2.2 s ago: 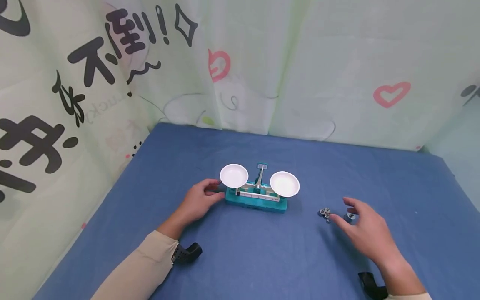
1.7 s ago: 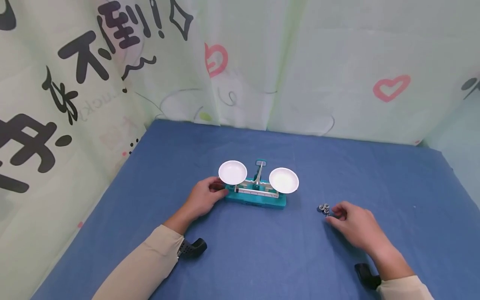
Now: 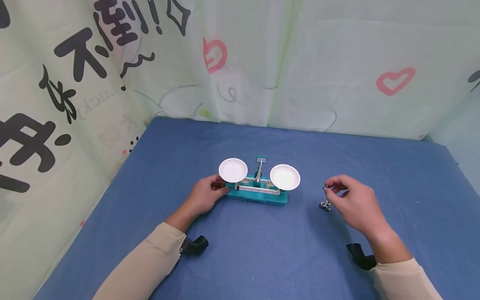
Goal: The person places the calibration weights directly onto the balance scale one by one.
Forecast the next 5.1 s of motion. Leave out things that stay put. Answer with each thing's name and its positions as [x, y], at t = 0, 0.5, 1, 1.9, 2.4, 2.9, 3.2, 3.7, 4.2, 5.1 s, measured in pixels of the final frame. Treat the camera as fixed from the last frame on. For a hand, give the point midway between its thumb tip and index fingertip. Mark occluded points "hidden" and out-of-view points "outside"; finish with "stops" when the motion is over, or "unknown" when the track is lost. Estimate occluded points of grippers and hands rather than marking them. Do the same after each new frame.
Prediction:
tiny metal calibration weight: [325, 187] [293, 169] [280, 169] [277, 170] [277, 171] stops
right hand: [330, 187] [300, 169] [286, 169] [284, 169] [283, 170] [298, 168] [309, 172] [323, 189] [324, 200] [324, 203]

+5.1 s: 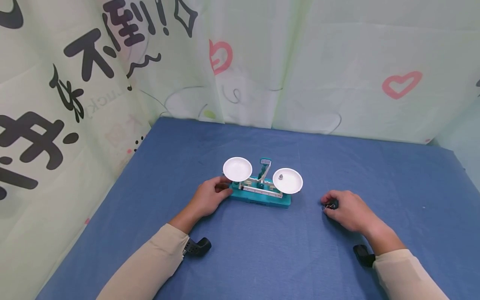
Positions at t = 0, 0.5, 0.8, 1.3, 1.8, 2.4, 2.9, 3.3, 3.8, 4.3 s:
small metal calibration weight: [325, 206] [323, 201] [322, 194] [318, 183] [302, 174] [289, 171] [287, 172] stops
right hand: [327, 206] [326, 200] [326, 193] [321, 182] [306, 175] [293, 171] [292, 172] [292, 172] [293, 172] [303, 171]

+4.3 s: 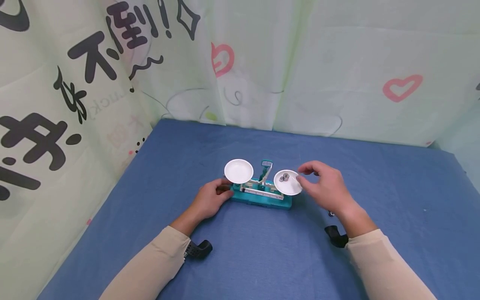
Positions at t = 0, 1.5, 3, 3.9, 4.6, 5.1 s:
small metal calibration weight: hidden [332, 208] [333, 201] [315, 181] [297, 176] [293, 176]
right hand: [303, 174] [338, 203] [337, 201] [321, 182] [303, 177] [299, 177]

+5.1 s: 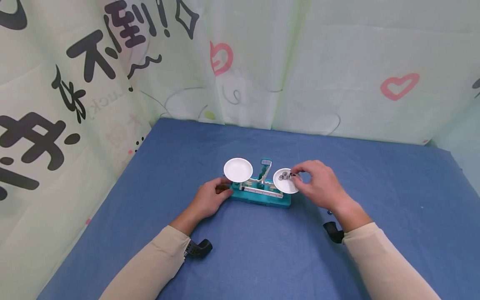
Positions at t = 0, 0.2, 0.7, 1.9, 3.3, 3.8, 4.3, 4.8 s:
small metal calibration weight: [330, 212] [330, 212] [330, 212] [330, 212] [330, 210] [324, 194] [301, 180] [290, 179]
right hand: [298, 175] [297, 176] [300, 176] [331, 189] [335, 210] [329, 194] [306, 182] [296, 182]

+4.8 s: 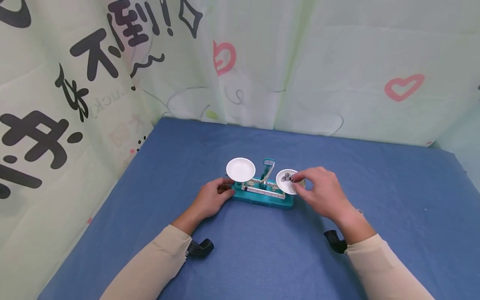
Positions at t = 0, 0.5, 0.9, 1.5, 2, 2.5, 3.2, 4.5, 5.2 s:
large metal calibration weight: [361, 212] [361, 212] [361, 212] [361, 212] [361, 212] [359, 212] [346, 196] [245, 161] [242, 165]
right hand: [298, 182] [298, 182] [300, 181] [335, 189] [358, 209] [362, 212] [348, 198] [253, 163] [247, 166]

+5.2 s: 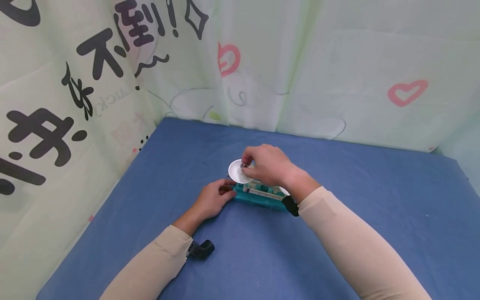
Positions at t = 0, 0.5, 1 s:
right hand: [249, 167] [250, 165] [286, 157]

